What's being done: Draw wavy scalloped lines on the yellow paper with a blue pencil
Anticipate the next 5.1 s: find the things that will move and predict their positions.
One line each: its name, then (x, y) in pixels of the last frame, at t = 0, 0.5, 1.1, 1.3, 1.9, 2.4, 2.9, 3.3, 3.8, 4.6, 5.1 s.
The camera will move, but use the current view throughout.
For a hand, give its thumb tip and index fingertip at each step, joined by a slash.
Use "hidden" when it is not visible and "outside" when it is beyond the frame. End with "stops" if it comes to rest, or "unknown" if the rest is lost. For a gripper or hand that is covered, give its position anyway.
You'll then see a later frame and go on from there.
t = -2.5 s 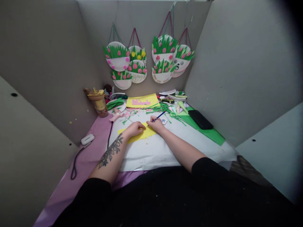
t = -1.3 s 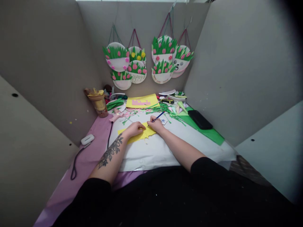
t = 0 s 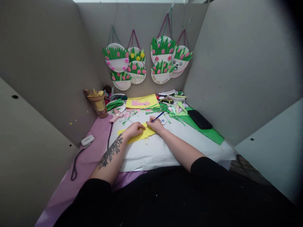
blue pencil: (157, 118) (158, 118) (157, 118) (157, 117) (163, 124) (162, 124) (167, 121) (158, 128) (155, 129) stops
small white cutout with blue pattern: (162, 121) (162, 121) (162, 121) (162, 121) (162, 121) (161, 120) (165, 116) (154, 123) (151, 125) stops
right hand: (148, 123)/(152, 123) (148, 122)/(152, 123) (148, 123)/(152, 123) (149, 123)/(152, 123) (160, 122)/(162, 118) (160, 123)/(160, 117) (160, 117)/(163, 113) (152, 125)/(152, 119) (150, 127)/(149, 122) stops

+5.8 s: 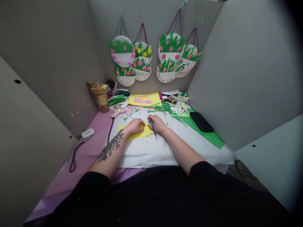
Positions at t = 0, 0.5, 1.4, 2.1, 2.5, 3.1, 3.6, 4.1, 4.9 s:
blue pencil: (154, 129) (156, 128) (162, 121) (161, 120) (161, 119) (161, 119) (160, 119) (161, 119) (165, 119)
right hand: (150, 125)/(148, 120) (151, 125)/(149, 119) (151, 121)/(154, 121) (150, 121)/(155, 123) (151, 121)/(155, 123) (150, 121)/(155, 123) (150, 121)/(155, 123) (150, 121)/(154, 123) (154, 116)/(156, 119)

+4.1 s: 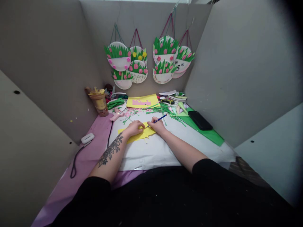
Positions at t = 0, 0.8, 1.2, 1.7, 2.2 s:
blue pencil: (159, 120) (163, 119) (161, 125) (161, 125) (155, 131)
small white cutout with blue pattern: hidden hidden hidden (158, 119) (150, 125)
right hand: (149, 122)/(153, 124) (152, 117)/(154, 120) (157, 123)/(158, 118) (155, 122)/(156, 118) (149, 125)/(145, 123)

